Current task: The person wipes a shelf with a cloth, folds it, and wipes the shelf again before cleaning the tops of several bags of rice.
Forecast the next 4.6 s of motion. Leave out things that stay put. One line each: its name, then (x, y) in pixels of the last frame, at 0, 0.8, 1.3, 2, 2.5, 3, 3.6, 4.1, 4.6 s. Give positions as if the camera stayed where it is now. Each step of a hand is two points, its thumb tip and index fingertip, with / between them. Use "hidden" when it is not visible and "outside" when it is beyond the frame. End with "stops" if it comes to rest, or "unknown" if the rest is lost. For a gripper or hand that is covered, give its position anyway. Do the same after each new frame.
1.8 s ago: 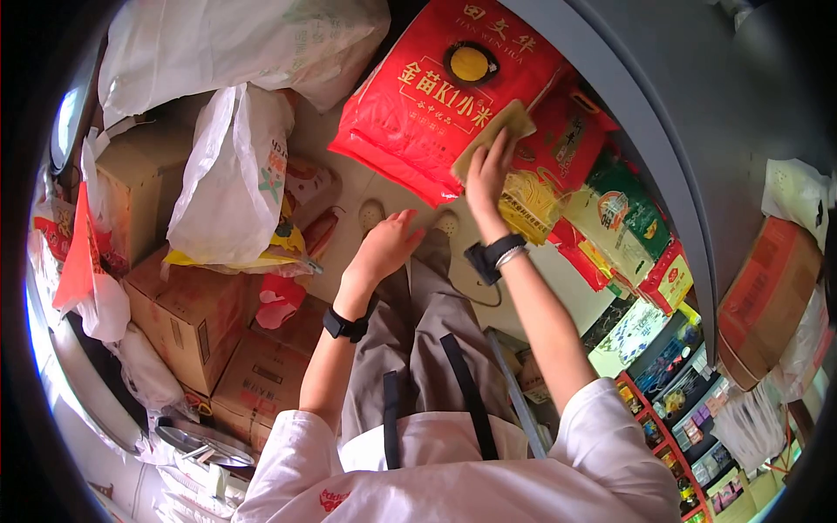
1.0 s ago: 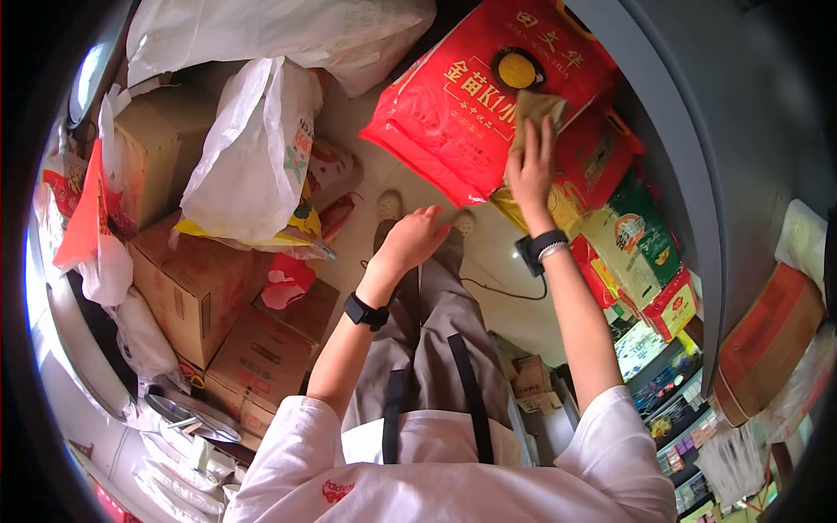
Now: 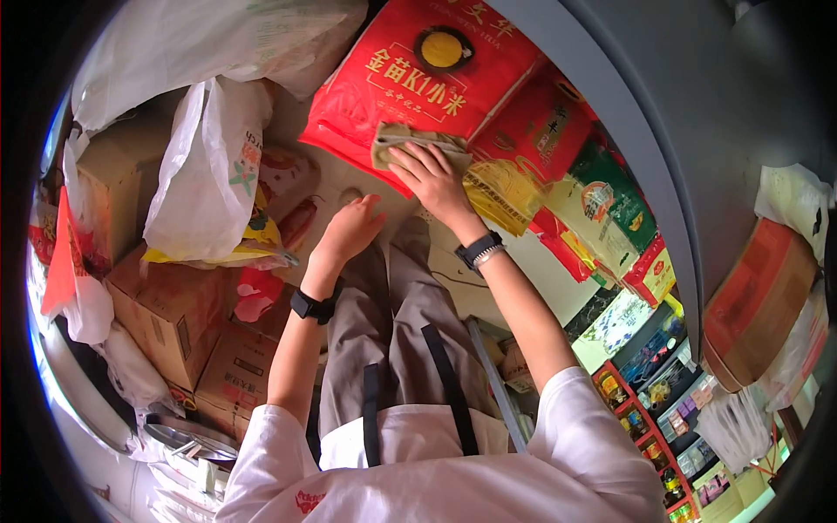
tan cleaning cloth: (418, 146) (490, 233) (533, 166) (462, 276) (421, 314) (419, 315) (442, 291) (428, 343) (406, 319)
left hand: (382, 217)/(377, 200) (413, 240)/(414, 222) (444, 255)/(440, 237) (451, 248)/(444, 248) (436, 294)/(432, 286) (424, 303)/(410, 301) (439, 315)/(423, 300) (428, 355)/(425, 337) (385, 312)/(386, 300)
right hand: (409, 180)/(395, 162) (503, 228)/(502, 222) (524, 179)/(530, 156) (481, 281)/(473, 266) (429, 319)/(422, 305) (439, 330)/(437, 315) (442, 325)/(462, 304) (428, 348)/(434, 325) (425, 336)/(426, 334)

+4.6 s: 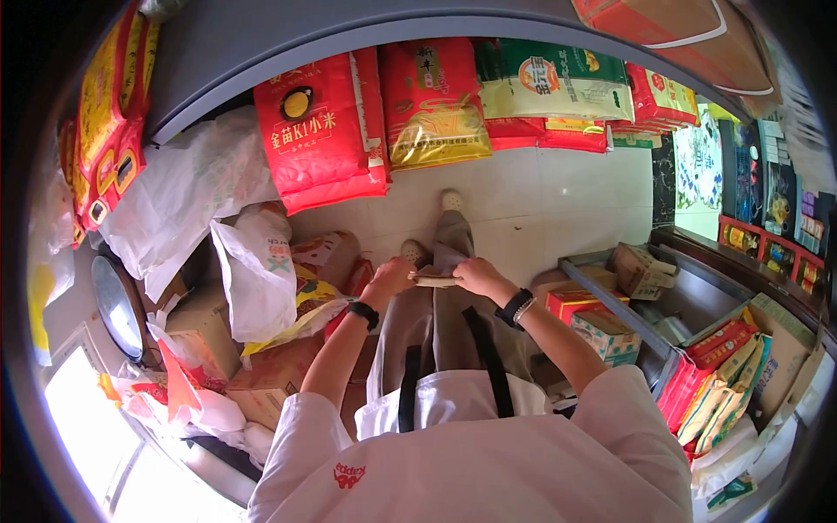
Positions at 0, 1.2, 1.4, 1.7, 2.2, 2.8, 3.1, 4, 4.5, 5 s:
tan cleaning cloth: (434, 278) (442, 151) (431, 103) (435, 117) (435, 141) (431, 136) (428, 131) hidden hidden (419, 111)
left hand: (415, 283)/(412, 274) (409, 145)/(412, 142) (399, 108)/(400, 104) (406, 142)/(406, 142) (399, 139)/(403, 131) (403, 151)/(404, 149) (398, 138)/(398, 133) (435, 144)/(425, 133) (435, 115)/(419, 102) unknown
right hand: (457, 282)/(459, 280) (466, 140)/(463, 139) (466, 101)/(459, 95) (469, 132)/(463, 128) (461, 125)/(458, 121) (461, 140)/(456, 135) (453, 121)/(446, 111) (452, 123)/(448, 115) (452, 103)/(448, 96) (432, 115)/(422, 105)

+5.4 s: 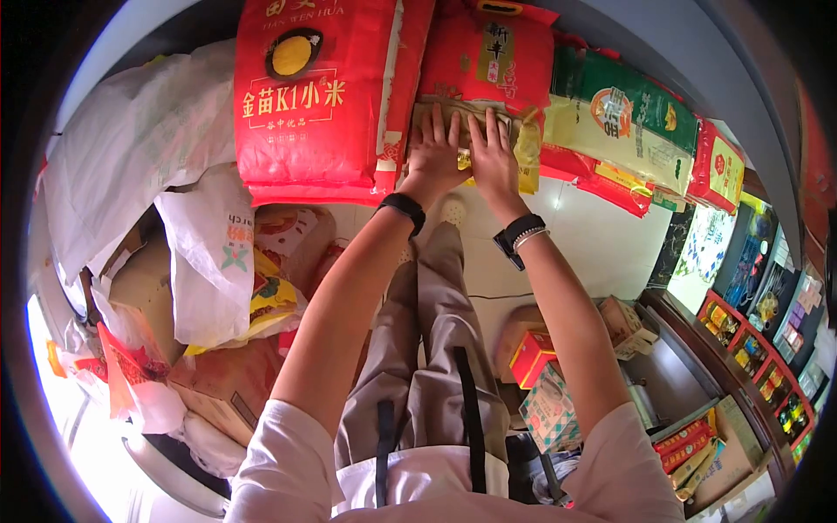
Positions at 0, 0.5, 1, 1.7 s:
tan cleaning cloth: (463, 120) (468, 63) (472, 48) (499, 125)
left hand: (472, 168)/(454, 112) (482, 91)/(462, 51) (481, 71)/(463, 36) (476, 166)/(493, 118)
right hand: (481, 146)/(473, 116) (475, 69)/(474, 48) (474, 60)/(478, 39) (480, 154)/(506, 130)

